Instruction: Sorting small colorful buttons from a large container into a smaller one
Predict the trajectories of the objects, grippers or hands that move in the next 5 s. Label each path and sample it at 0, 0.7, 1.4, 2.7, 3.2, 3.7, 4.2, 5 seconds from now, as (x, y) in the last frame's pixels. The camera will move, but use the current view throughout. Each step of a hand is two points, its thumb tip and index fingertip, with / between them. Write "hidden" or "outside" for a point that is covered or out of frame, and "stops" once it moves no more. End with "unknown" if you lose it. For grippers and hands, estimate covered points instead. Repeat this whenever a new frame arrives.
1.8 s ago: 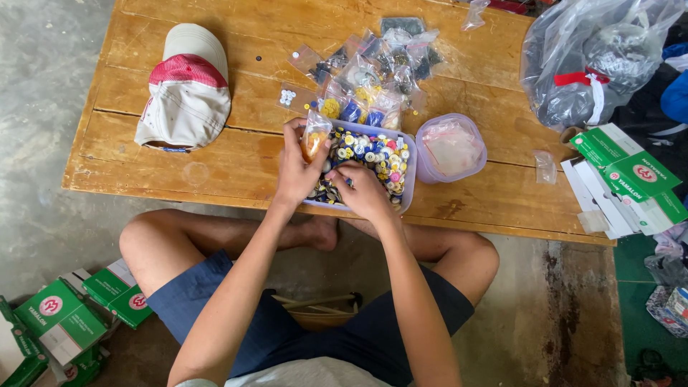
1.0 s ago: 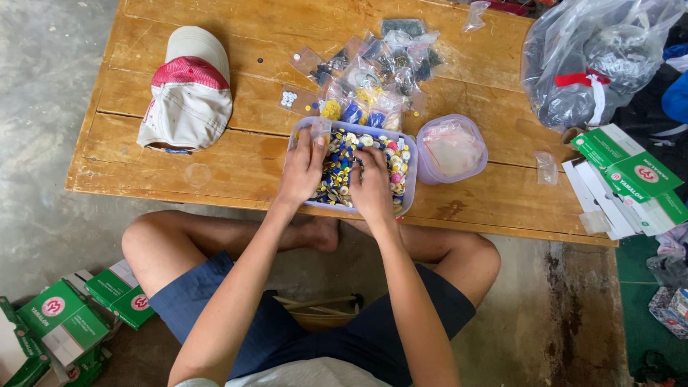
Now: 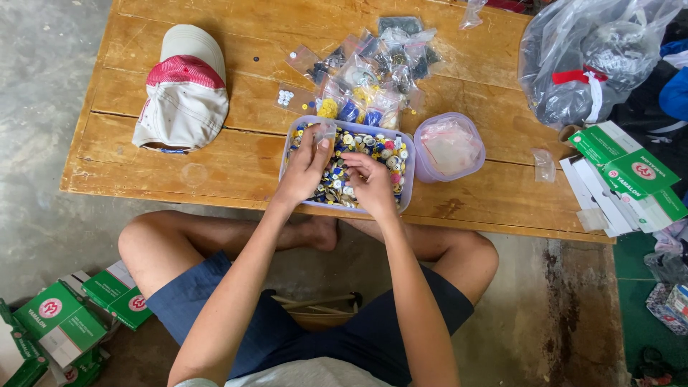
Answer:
small clear bag of orange buttons: (324, 138) (303, 135) (316, 141) (320, 145) (318, 135) (320, 137) (324, 151) (343, 170)
left hand: (322, 141)/(328, 133) (320, 138)/(305, 131) (328, 151)/(311, 123) (341, 149)/(315, 119) (325, 143)/(317, 132) (324, 146)/(321, 133) (338, 159)/(330, 151) (344, 194)/(340, 175)
right hand: (351, 174)/(340, 154) (343, 171)/(333, 159) (331, 173)/(330, 164) (345, 156)/(350, 155) (353, 163)/(354, 150) (351, 169)/(337, 163) (348, 168)/(344, 165) (355, 187)/(352, 173)

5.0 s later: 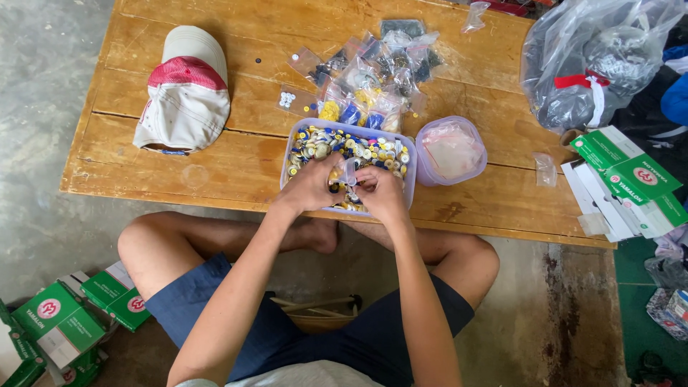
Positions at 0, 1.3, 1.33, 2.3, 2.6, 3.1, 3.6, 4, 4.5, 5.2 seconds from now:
small clear bag of orange buttons: (344, 173) (331, 164) (332, 164) (337, 173) (338, 172) (336, 173) (334, 158) (314, 141) (305, 131) (321, 150)
left hand: (345, 198)/(341, 179) (332, 173)/(338, 159) (332, 174)/(339, 160) (339, 181)/(350, 171) (355, 188)/(352, 164) (356, 189)/(352, 169) (341, 168)/(340, 148) (324, 145)/(316, 138) (320, 144)/(300, 122) (337, 166)/(326, 149)
right hand: (355, 190)/(353, 176) (357, 190)/(358, 180) (357, 190)/(358, 179) (355, 177)/(351, 168) (366, 168)/(362, 157) (372, 169)/(363, 147) (365, 177)/(365, 164) (345, 199)/(333, 199) (357, 178)/(349, 157) (343, 188)/(339, 172)

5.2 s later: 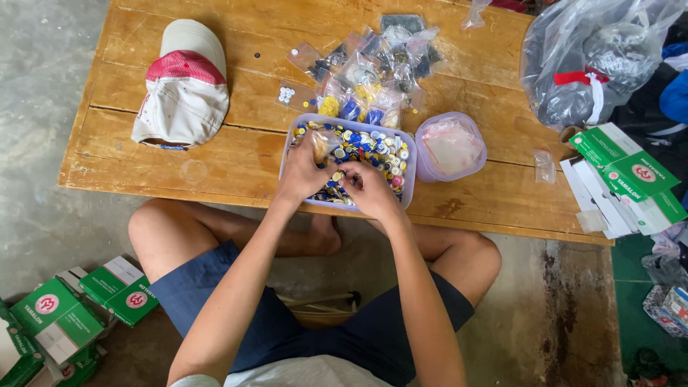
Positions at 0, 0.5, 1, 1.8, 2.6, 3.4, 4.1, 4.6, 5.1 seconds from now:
small clear bag of orange buttons: (320, 145) (324, 148) (327, 152) (330, 152) (328, 150) (328, 151) (330, 158) stops
left hand: (336, 160)/(325, 143) (331, 160)/(323, 145) (342, 161)/(333, 149) (329, 169)/(333, 143) (331, 164)/(331, 142) (335, 163)/(328, 137) (335, 165)/(342, 151) stops
right hand: (342, 183)/(338, 168) (344, 181)/(339, 172) (341, 184)/(341, 177) (343, 185)/(339, 177) (347, 188)/(341, 180) (331, 196)/(329, 193) (350, 170)/(344, 169) (347, 171)/(342, 164) (348, 163)/(344, 159)

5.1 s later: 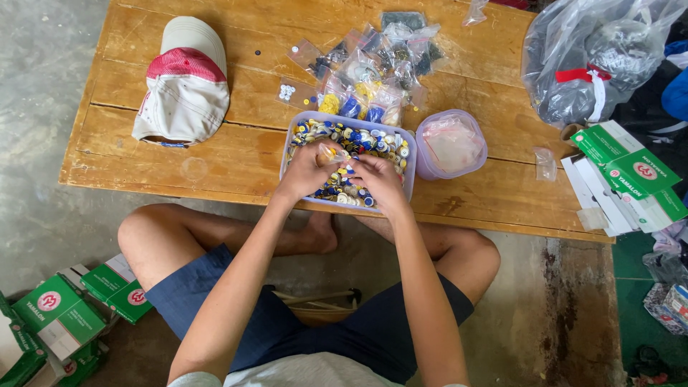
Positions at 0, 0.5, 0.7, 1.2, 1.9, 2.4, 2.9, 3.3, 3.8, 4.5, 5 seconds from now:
small clear bag of orange buttons: (331, 156) (325, 149) (320, 142) (318, 144) (322, 144) (323, 146) (323, 150) (333, 159) (321, 149) (332, 158) (319, 144)
left hand: (335, 163)/(344, 152) (334, 154)/(343, 141) (327, 150)/(333, 134) (319, 148)/(329, 138) (332, 151)/(336, 160) (332, 151)/(338, 146) (324, 153)/(332, 137) (336, 162)/(348, 149) (328, 154)/(335, 140) (340, 166)/(345, 153) (342, 148)/(322, 130)
right hand: (348, 161)/(344, 157) (349, 162)/(349, 155) (357, 157)/(359, 147) (368, 162)/(380, 141) (365, 165)/(360, 153) (355, 158)/(351, 155) (336, 183)/(334, 178) (358, 158)/(355, 155) (345, 169)/(343, 163) (358, 162)/(356, 158) (358, 160)/(350, 166)

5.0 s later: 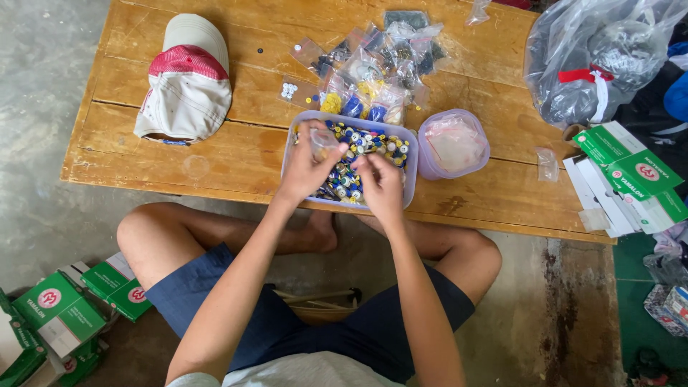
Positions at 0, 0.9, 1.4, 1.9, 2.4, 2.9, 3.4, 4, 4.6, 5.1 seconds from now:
small clear bag of orange buttons: (323, 142) (317, 138) (319, 139) (321, 140) (321, 142) (336, 163) (338, 169) (338, 162) (346, 155) (324, 132)
left hand: (346, 146)/(326, 128) (334, 140)/(316, 117) (332, 143)/(315, 119) (335, 146)/(317, 120) (336, 146)/(319, 121) (342, 177)/(339, 161) (336, 178)/(341, 166) (341, 175)/(348, 156) (349, 172)/(350, 158) (338, 144)/(325, 137)
right hand: (362, 159)/(354, 164) (349, 167)/(352, 155) (347, 171)/(347, 155) (344, 174)/(346, 163) (351, 175)/(350, 165) (354, 172)/(352, 166) (352, 172)/(350, 165) (352, 161)/(348, 154) (370, 150)/(366, 140) (351, 162)/(341, 157)

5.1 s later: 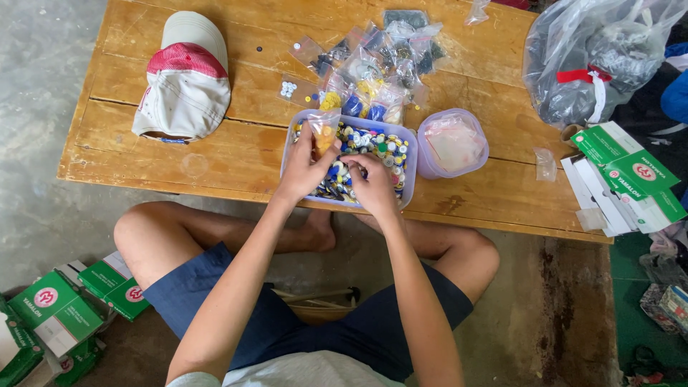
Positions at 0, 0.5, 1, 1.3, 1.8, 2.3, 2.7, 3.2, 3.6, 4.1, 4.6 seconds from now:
small clear bag of orange buttons: (324, 131) (344, 161) (330, 104) (296, 64) (319, 98) stops
small empty clear zip bag: hidden hidden hidden hidden hidden (446, 141) (396, 128) (347, 168) (350, 175) (356, 180) (350, 173)
left hand: (338, 143)/(324, 136) (353, 167)/(360, 150) (324, 103)/(328, 104) (321, 83)/(323, 86) (354, 167)/(352, 140) (338, 160)/(348, 136) (356, 161)/(352, 129) (348, 160)/(347, 154) (330, 148)/(350, 140) (352, 159)/(359, 155) (347, 157)/(353, 154)
right hand: (350, 161)/(340, 157) (358, 155)/(356, 151) (373, 150)/(366, 152) (367, 152)/(361, 154) (401, 148)/(402, 137) (428, 150)/(432, 151) (401, 144)/(395, 145) (352, 163)/(358, 153) (365, 155)/(362, 153) (359, 158)/(354, 157) (375, 150)/(368, 152)

